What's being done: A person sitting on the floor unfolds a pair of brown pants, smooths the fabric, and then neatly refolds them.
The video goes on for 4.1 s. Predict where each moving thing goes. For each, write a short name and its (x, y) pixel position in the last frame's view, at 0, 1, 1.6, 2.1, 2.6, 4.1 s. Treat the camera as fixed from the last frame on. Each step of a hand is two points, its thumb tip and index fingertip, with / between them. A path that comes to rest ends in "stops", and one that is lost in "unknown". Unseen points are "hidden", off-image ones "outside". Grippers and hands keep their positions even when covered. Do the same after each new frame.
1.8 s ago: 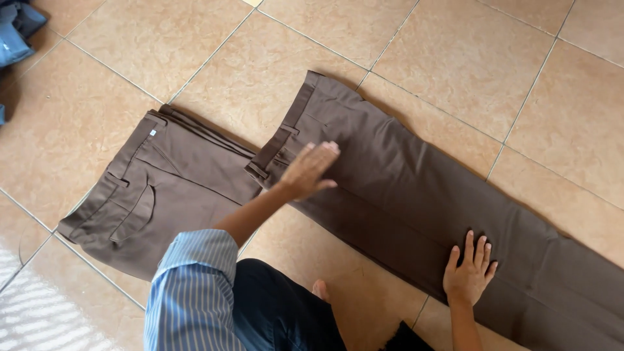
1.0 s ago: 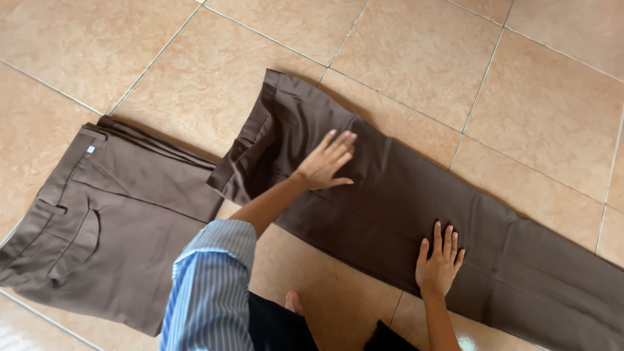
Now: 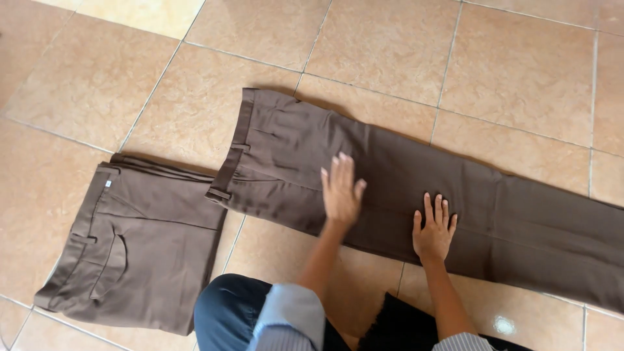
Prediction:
brown pants: (419, 195) (419, 195) (419, 195) (419, 195) (419, 195) (439, 214)
left hand: (364, 183)/(350, 158) (399, 242)/(388, 213) (399, 242)/(388, 214) (401, 243)/(390, 213) (401, 244)/(389, 214) (292, 196)/(293, 196)
right hand: (417, 213)/(427, 194) (577, 241)/(598, 229) (509, 216)/(512, 195) (576, 232)/(604, 217) (545, 249)/(551, 228) (438, 249)/(439, 256)

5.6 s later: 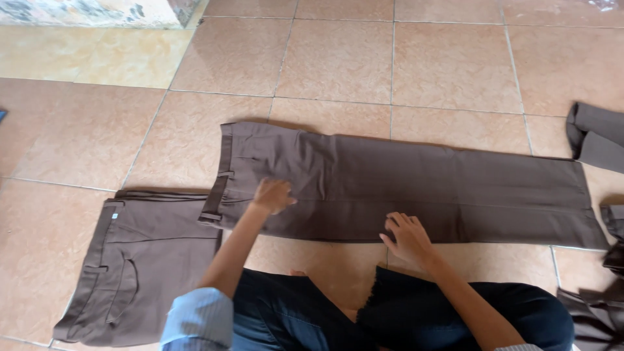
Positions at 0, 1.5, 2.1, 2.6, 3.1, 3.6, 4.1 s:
left hand: (294, 202)/(288, 192) (352, 210)/(340, 191) (349, 212)/(338, 192) (352, 213)/(340, 193) (352, 212)/(340, 192) (441, 202)/(446, 192) (472, 209)/(480, 202)
right hand: (384, 237)/(389, 231) (460, 181)/(465, 162) (489, 188)/(494, 169) (579, 196)/(596, 195) (579, 220)/(607, 231) (600, 192)/(615, 201) (556, 170)/(574, 168)

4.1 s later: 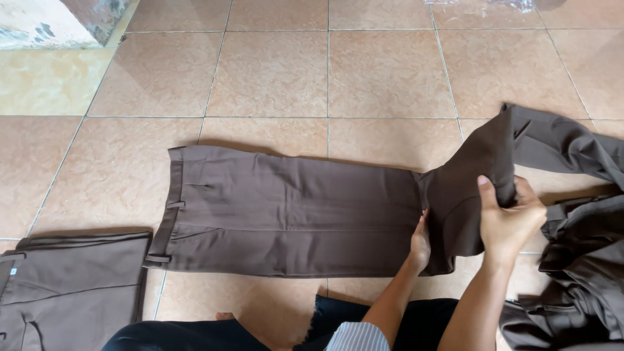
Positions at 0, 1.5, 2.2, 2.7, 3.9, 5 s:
brown pants: (336, 216) (298, 218) (306, 226) (337, 248) (322, 220) (337, 220)
left hand: (423, 217)/(431, 209) (332, 212)/(325, 192) (330, 234)/(316, 215) (365, 205)/(372, 196) (280, 209)/(256, 200) (280, 212)/(283, 214)
right hand: (485, 182)/(502, 180) (372, 213)/(375, 195) (429, 216)/(438, 215) (403, 177)/(416, 173) (375, 206)/(391, 195) (412, 228)/(399, 221)

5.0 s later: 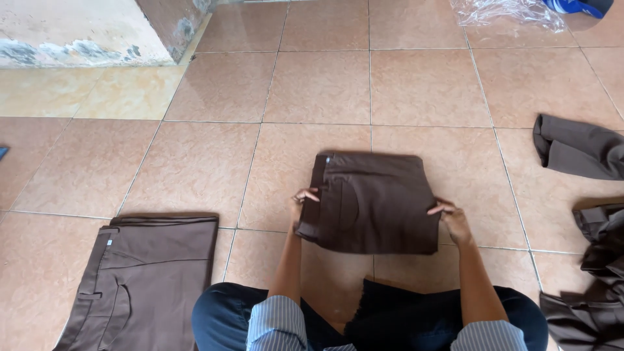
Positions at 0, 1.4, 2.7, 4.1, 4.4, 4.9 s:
brown pants: (371, 203) (372, 214) (237, 200) (139, 285) stops
left hand: (318, 199)/(321, 200) (336, 211)/(311, 202) (180, 189)/(176, 184) (143, 285)/(114, 284) (188, 233)/(180, 230) (350, 207)/(343, 201)
right hand: (439, 217)/(427, 210) (420, 210)/(433, 198) (289, 190)/(298, 181) (176, 288)/(179, 296) (254, 227)/(252, 226) (411, 210)/(407, 202)

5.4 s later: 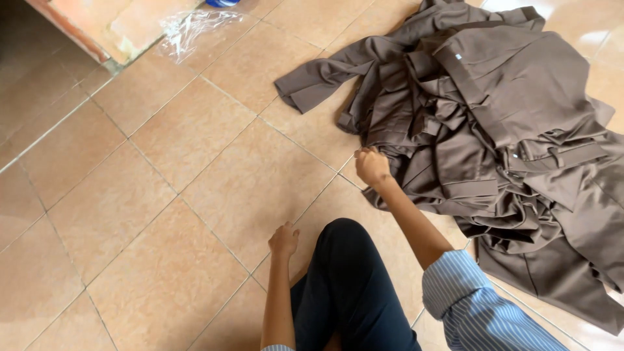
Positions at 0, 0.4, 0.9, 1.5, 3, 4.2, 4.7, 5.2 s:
brown pants: (517, 83) (517, 83) (493, 85) (431, 136) (211, 253) (230, 249) (240, 246) (215, 267)
left hand: (297, 231)/(292, 228) (355, 188)/(349, 183) (414, 153)/(410, 165) (311, 161)/(312, 158) (210, 308)/(228, 291) (226, 314)/(198, 317) (242, 323)/(231, 322) (225, 309)/(207, 306)
right hand: (359, 161)/(357, 159) (468, 132)/(482, 106) (443, 159)/(443, 140) (454, 147)/(470, 166) (251, 336)/(249, 277) (267, 239)/(281, 211) (229, 258)/(234, 245) (233, 344)/(225, 334)

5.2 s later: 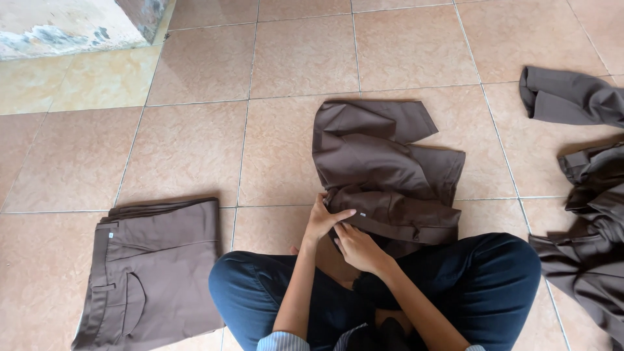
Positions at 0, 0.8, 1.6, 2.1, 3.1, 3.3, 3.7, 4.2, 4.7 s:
brown pants: (385, 175) (368, 181) (380, 167) (399, 174) (384, 157) (393, 125) (409, 122) (408, 50) (386, 160)
left hand: (357, 212)/(334, 196) (293, 190)/(289, 174) (300, 141)/(293, 143) (343, 170)/(338, 162) (281, 134)/(296, 117) (248, 90)/(263, 69) (217, 43)/(234, 20) (199, 63)/(204, 51) (246, 191)/(251, 190)
right hand: (339, 240)/(335, 227) (387, 147)/(392, 146) (446, 144)/(477, 127) (364, 172)/(350, 149) (487, 121)/(483, 118) (522, 98)/(534, 87) (524, 139)/(544, 111) (600, 58)/(594, 40) (451, 179)/(448, 181)

